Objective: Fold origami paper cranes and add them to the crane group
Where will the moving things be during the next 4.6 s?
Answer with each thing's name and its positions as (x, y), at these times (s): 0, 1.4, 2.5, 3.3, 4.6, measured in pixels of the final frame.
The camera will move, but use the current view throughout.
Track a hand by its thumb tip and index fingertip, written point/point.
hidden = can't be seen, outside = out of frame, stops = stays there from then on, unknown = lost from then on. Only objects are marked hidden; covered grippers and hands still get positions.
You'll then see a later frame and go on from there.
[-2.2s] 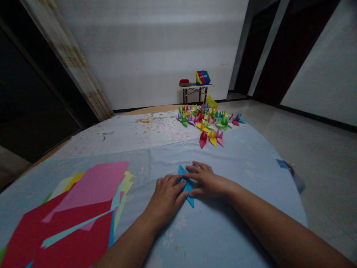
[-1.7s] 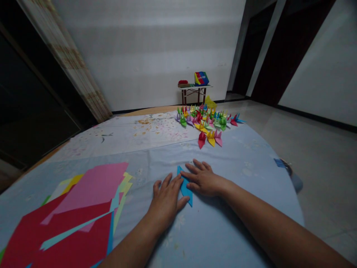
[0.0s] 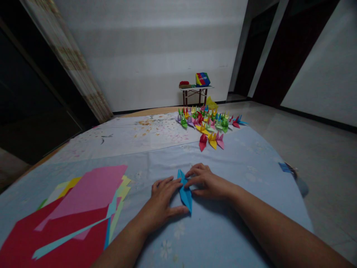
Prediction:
left hand: (187, 212)/(185, 184) (183, 188)/(181, 190) (180, 184)/(177, 177) (180, 186)/(181, 177) (183, 195)/(188, 189)
right hand: (193, 195)/(184, 190) (186, 183)/(190, 185) (186, 184)/(188, 179) (186, 177)/(186, 175) (188, 181)/(190, 180)

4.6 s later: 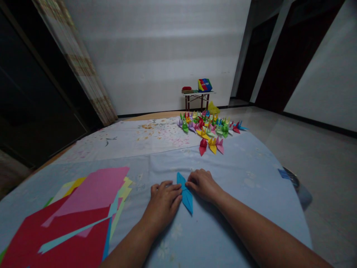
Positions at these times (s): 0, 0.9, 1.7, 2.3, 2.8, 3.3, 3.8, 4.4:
blue origami paper: (185, 193) (180, 190) (182, 202) (184, 199) (184, 197) (182, 186) stops
left hand: (182, 197)/(187, 192) (177, 177)/(178, 176) (178, 193)/(180, 191) (179, 204)/(186, 195) (178, 207)/(185, 198) (180, 198)/(185, 196) (180, 192)/(179, 197) (181, 198)/(179, 196)
right hand: (187, 184)/(190, 183) (192, 188)/(179, 175) (187, 200)/(180, 201) (190, 199)/(183, 197) (190, 200)/(185, 198) (187, 193)/(189, 193) stops

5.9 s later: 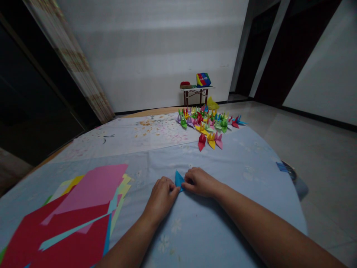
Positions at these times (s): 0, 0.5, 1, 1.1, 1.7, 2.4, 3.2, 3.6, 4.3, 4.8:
left hand: (178, 187)/(175, 192) (178, 188)/(178, 176) (178, 189)/(180, 177) (178, 190)/(179, 177) (177, 189)/(178, 174) (178, 188)/(174, 173) (176, 184)/(176, 182) (174, 182)/(176, 178) (176, 180)/(176, 175) (179, 186)/(179, 173)
right hand: (183, 185)/(187, 186) (183, 186)/(186, 184) (182, 186)/(185, 179) (182, 186)/(185, 179) (185, 173)/(187, 173) (181, 183)/(178, 178) (182, 188)/(178, 179) (184, 185)/(180, 178) (180, 184)/(181, 176) (179, 183)/(182, 177)

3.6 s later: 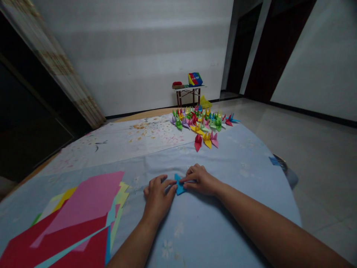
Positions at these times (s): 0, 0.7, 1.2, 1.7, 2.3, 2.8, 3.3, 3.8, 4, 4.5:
blue origami paper: (178, 185) (177, 182) (177, 180) (176, 181) (176, 182) (175, 175) (175, 169) (176, 171) (175, 171) (173, 175)
left hand: (174, 186)/(175, 181) (175, 183)/(176, 179) (179, 190)/(178, 176) (180, 191)/(179, 178) (178, 192)/(179, 188) (174, 186)/(178, 182) (167, 175)/(166, 170) (175, 178)/(179, 174) (176, 178)/(181, 175) (177, 180)/(161, 165)
right hand: (184, 188)/(179, 181) (180, 187)/(180, 179) (179, 186)/(182, 179) (181, 187)/(183, 184) (182, 186)/(184, 185) (178, 178)/(182, 180) (180, 170)/(182, 173) (181, 172)/(183, 175) (180, 171)/(184, 175) (180, 171)/(181, 175)

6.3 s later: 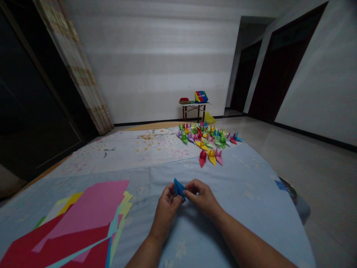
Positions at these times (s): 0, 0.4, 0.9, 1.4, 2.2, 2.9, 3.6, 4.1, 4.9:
blue origami paper: (179, 189) (177, 188) (177, 188) (181, 188) (182, 190) (187, 197) stops
left hand: (183, 194)/(180, 185) (181, 194)/(179, 187) (181, 193)/(178, 185) (183, 194)/(176, 189) (181, 193)/(175, 189) (188, 210)/(191, 204) (195, 219)/(191, 203) (196, 221)/(191, 203) (196, 222)/(192, 203)
right hand: (184, 192)/(186, 192) (181, 198)/(182, 194) (184, 193)/(183, 194) (185, 192)/(184, 192) (185, 189)/(187, 194) (189, 198)/(192, 193) (186, 190)/(191, 191) (183, 187)/(189, 188) (189, 197)/(195, 195)

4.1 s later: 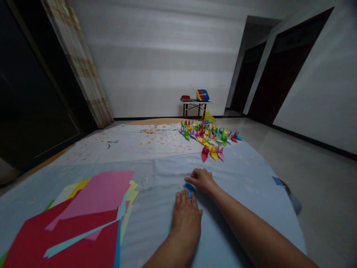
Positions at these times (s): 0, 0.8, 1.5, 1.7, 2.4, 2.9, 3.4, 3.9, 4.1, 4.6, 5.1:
left hand: (199, 209)/(194, 193) (199, 210)/(195, 193) (194, 198)/(195, 190) (190, 194)/(188, 183) (189, 195)/(189, 191) (188, 196)/(191, 193) (188, 197)/(193, 193) (191, 196)/(193, 197) (192, 198)/(192, 195) (191, 199)/(192, 197) (192, 199)/(192, 198)
right hand: (186, 178)/(192, 180) (192, 188)/(197, 187) (195, 185)/(197, 186) (193, 191)/(194, 187) (196, 194)/(196, 192) (197, 193)/(193, 183) (197, 197)/(193, 195) (200, 197)/(193, 197) (197, 197)/(193, 196) stops

